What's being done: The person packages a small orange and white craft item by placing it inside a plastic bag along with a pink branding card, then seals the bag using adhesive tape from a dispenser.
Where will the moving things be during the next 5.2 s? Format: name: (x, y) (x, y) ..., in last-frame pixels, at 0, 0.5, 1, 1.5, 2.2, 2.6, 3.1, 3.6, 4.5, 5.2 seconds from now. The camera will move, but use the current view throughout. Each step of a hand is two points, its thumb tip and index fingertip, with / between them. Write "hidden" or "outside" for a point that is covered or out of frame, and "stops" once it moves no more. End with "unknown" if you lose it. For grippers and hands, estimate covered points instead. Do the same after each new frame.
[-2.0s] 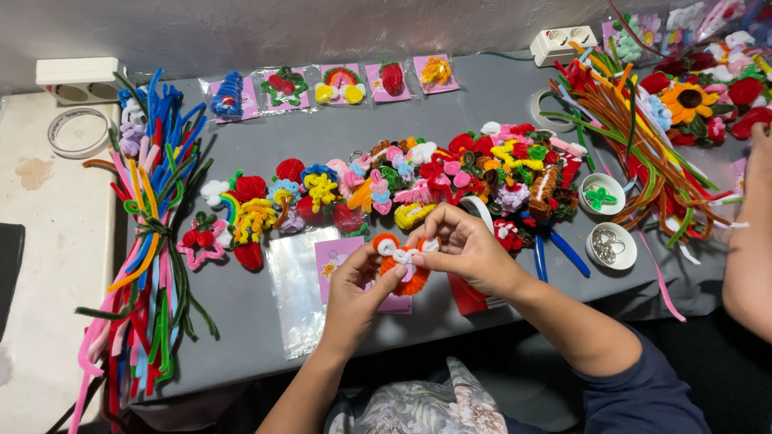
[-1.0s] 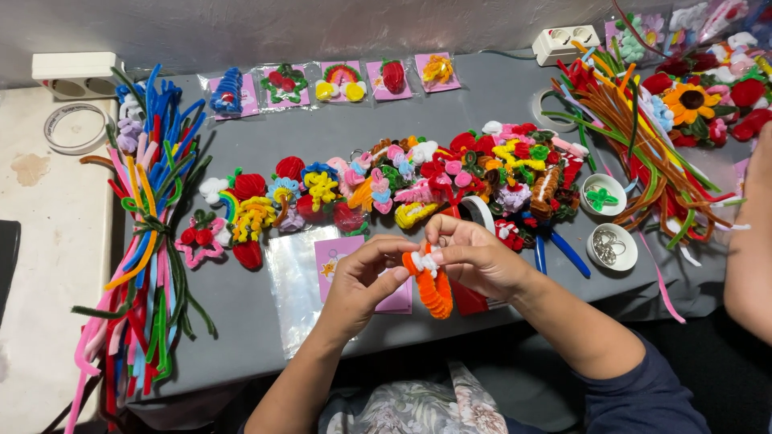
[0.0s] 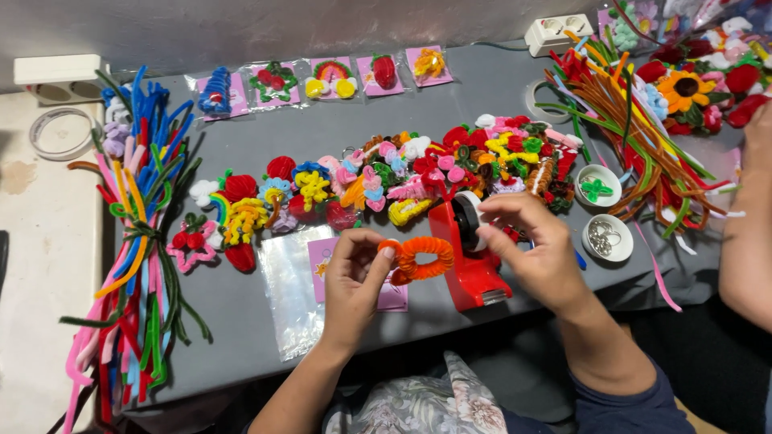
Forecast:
orange and white pipe-cleaner craft: (417, 258) (427, 255) (430, 265) (433, 260) (432, 254) (431, 253) (431, 248) (438, 250) stops
blue-handled pliers: (579, 259) (579, 259) (567, 245) (496, 267) (425, 278) (426, 283) (435, 289) (437, 293) (434, 296) (432, 297)
left hand: (390, 249)/(385, 243) (401, 249)/(392, 244) (412, 255)/(401, 253) (407, 259)/(404, 242) (404, 263)/(394, 255) (406, 263)/(395, 256) (409, 270)/(403, 263) (409, 269)/(403, 264) (415, 273)/(408, 266) (415, 272)/(409, 265)
right hand: (479, 232)/(481, 207) (532, 271)/(563, 236) (550, 274)/(569, 251) (510, 334)/(475, 287) (439, 329)/(418, 285) (437, 330)/(420, 286) (438, 322)/(429, 283) (438, 330)/(434, 282) (433, 332)/(430, 285) (431, 332)/(427, 285)

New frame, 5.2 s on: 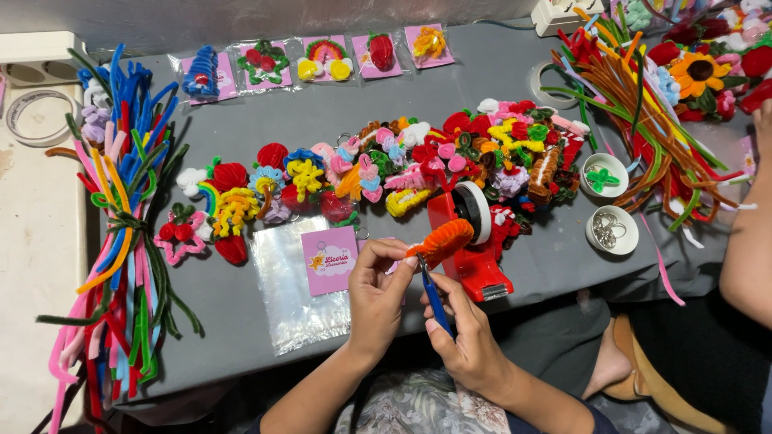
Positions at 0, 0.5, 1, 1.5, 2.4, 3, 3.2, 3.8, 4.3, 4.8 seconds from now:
orange and white pipe-cleaner craft: (443, 242) (442, 241) (442, 242) (433, 246) (402, 232) (426, 244) (427, 245) (428, 253) stops
blue-handled pliers: (433, 295) (433, 296) (436, 298) (520, 282) (536, 226) (545, 235) stops
left hand: (414, 264)/(407, 257) (415, 264)/(408, 259) (416, 267)/(409, 260) (401, 259)/(393, 251) (366, 243)/(360, 238) (391, 250)/(386, 243) (396, 251)/(390, 243) (396, 249)/(395, 241) (401, 254)/(396, 246) (387, 248)/(396, 241)
right hand: (429, 325)/(426, 276) (429, 325)/(426, 276) (433, 321)/(426, 281) (514, 314)/(512, 263) (520, 239)/(554, 214) (448, 254)/(447, 226) (449, 253)/(444, 237) (450, 261)/(448, 252) (448, 273)/(450, 266) (455, 263)/(453, 260)

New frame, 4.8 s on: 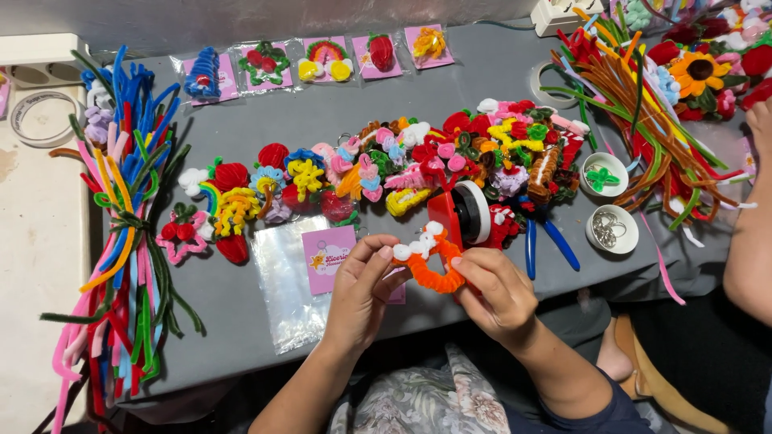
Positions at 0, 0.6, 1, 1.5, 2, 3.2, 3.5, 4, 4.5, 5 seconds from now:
orange and white pipe-cleaner craft: (431, 258) (429, 262) (435, 269) (439, 263) (439, 263) (434, 253) (424, 258) (415, 261) stops
left hand: (388, 249)/(396, 242) (401, 257)/(394, 244) (410, 278)/(399, 257) (387, 254)/(403, 241) (406, 254)/(413, 260) (422, 259)/(413, 245) (411, 254)/(407, 249) (396, 253)/(395, 255) stops
right hand: (454, 264)/(452, 261) (453, 270)/(444, 270) (467, 264)/(463, 236) (470, 246)/(460, 242) (465, 247)/(457, 247) (464, 244)/(457, 244) (457, 247)/(446, 249) (469, 235)/(448, 239) (440, 257)/(437, 223) (454, 239)/(443, 215)

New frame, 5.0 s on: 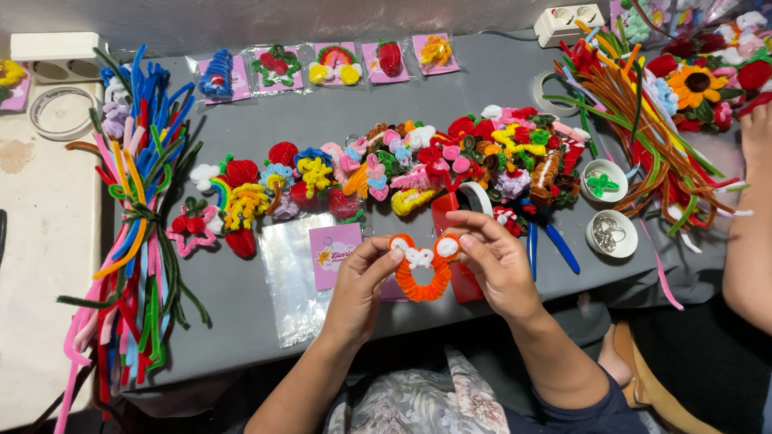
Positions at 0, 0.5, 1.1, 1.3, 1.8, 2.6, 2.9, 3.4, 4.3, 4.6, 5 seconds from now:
orange and white pipe-cleaner craft: (422, 266) (430, 266) (438, 270) (443, 268) (434, 270) (452, 246) (453, 224) (443, 183) (373, 181) (370, 194) (361, 219)
clear plastic bag: (334, 236) (334, 236) (334, 236) (334, 236) (334, 236) (334, 236) (334, 236) (339, 231) (352, 229) stops
pink branding card: (333, 254) (333, 254) (333, 254) (333, 254) (333, 254) (333, 254) (333, 254) (339, 248) (350, 246) stops
left hand: (402, 249)/(403, 251) (409, 247)/(412, 250) (416, 264)/(414, 260) (431, 263)/(424, 259) (425, 258)/(422, 257) (323, 213)/(322, 200) (311, 205)/(293, 180) (313, 202)/(320, 198) (345, 196)/(350, 195) (352, 190)/(354, 189) (358, 190)/(361, 188)
right hand: (460, 241)/(450, 218) (424, 267)/(424, 257) (575, 227)/(569, 238) (502, 249)/(492, 228) (451, 271)/(449, 256) (470, 252)/(467, 239) (474, 227)/(472, 216) (470, 192)/(467, 179) (398, 178)/(393, 168) (388, 193)/(384, 181) (379, 218)/(376, 212)

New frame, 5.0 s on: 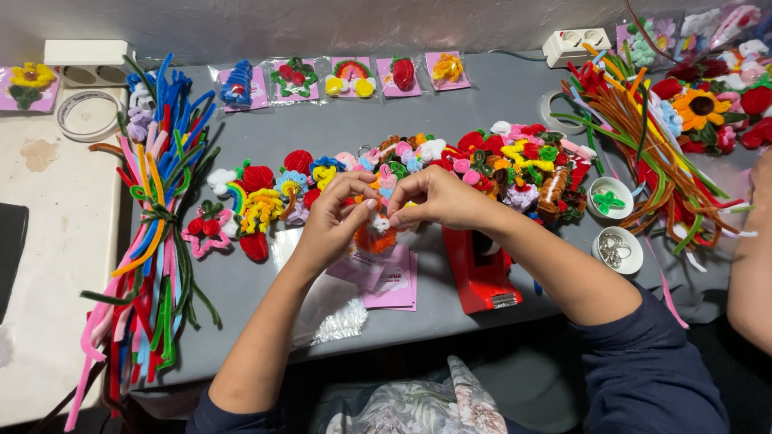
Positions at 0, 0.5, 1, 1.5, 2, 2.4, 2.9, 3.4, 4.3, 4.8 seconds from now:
orange and white pipe-cleaner craft: (375, 229) (371, 249) (393, 244) (405, 256) (407, 250) (415, 263) (408, 270) (411, 271) (412, 256) (400, 247)
clear plastic bag: (369, 244) (372, 243) (393, 239) (402, 252) (403, 252) (409, 259) (406, 264) (407, 265) (411, 258) (398, 247)
pink branding card: (365, 259) (368, 258) (388, 245) (398, 258) (401, 256) (407, 265) (401, 271) (404, 273) (410, 264) (397, 253)
left hand: (373, 201)/(376, 199) (366, 193)/(371, 190) (383, 252)/(383, 216) (396, 262)/(397, 233) (388, 239)/(402, 234) (386, 239)/(405, 237) (382, 239)/(400, 236) (385, 242)/(404, 240) (388, 237)/(407, 235) (370, 229)/(390, 224)
right hand: (393, 229)/(390, 223) (398, 242)/(392, 233) (423, 189)/(415, 199) (426, 248)/(431, 240) (420, 232)/(417, 224) (414, 239)/(415, 233) (439, 261)/(420, 250) (422, 253)/(423, 251) (417, 243)/(420, 241) (428, 233)/(415, 228)

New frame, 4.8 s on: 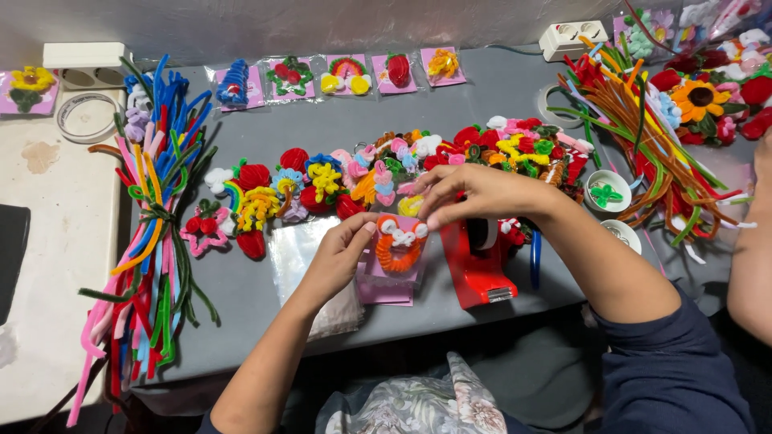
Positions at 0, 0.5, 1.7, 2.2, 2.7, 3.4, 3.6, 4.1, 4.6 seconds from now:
orange and white pipe-cleaner craft: (399, 244) (395, 239) (412, 235) (415, 243) (415, 238) (417, 248) (415, 247) (419, 240) (411, 214)
clear plastic bag: (397, 244) (395, 235) (410, 227) (414, 228) (414, 225) (414, 252) (413, 250) (417, 244) (411, 207)
pink branding card: (396, 250) (394, 242) (409, 239) (413, 245) (413, 240) (413, 251) (412, 249) (415, 243) (409, 207)
left hand: (369, 226)/(389, 220) (378, 215)/(386, 209) (378, 213)/(381, 203) (377, 219)/(363, 217) (377, 222)/(377, 209) (376, 214)/(378, 218) (377, 208)/(378, 211) (386, 223)/(388, 233) (435, 247)/(404, 205)
right hand: (427, 229)/(414, 224) (425, 218)/(412, 210) (447, 196)/(441, 196) (454, 205)/(454, 200) (450, 222)/(447, 206) (449, 214)/(439, 209) (449, 212)/(440, 208) (450, 203)/(445, 199) (427, 195)/(422, 184)

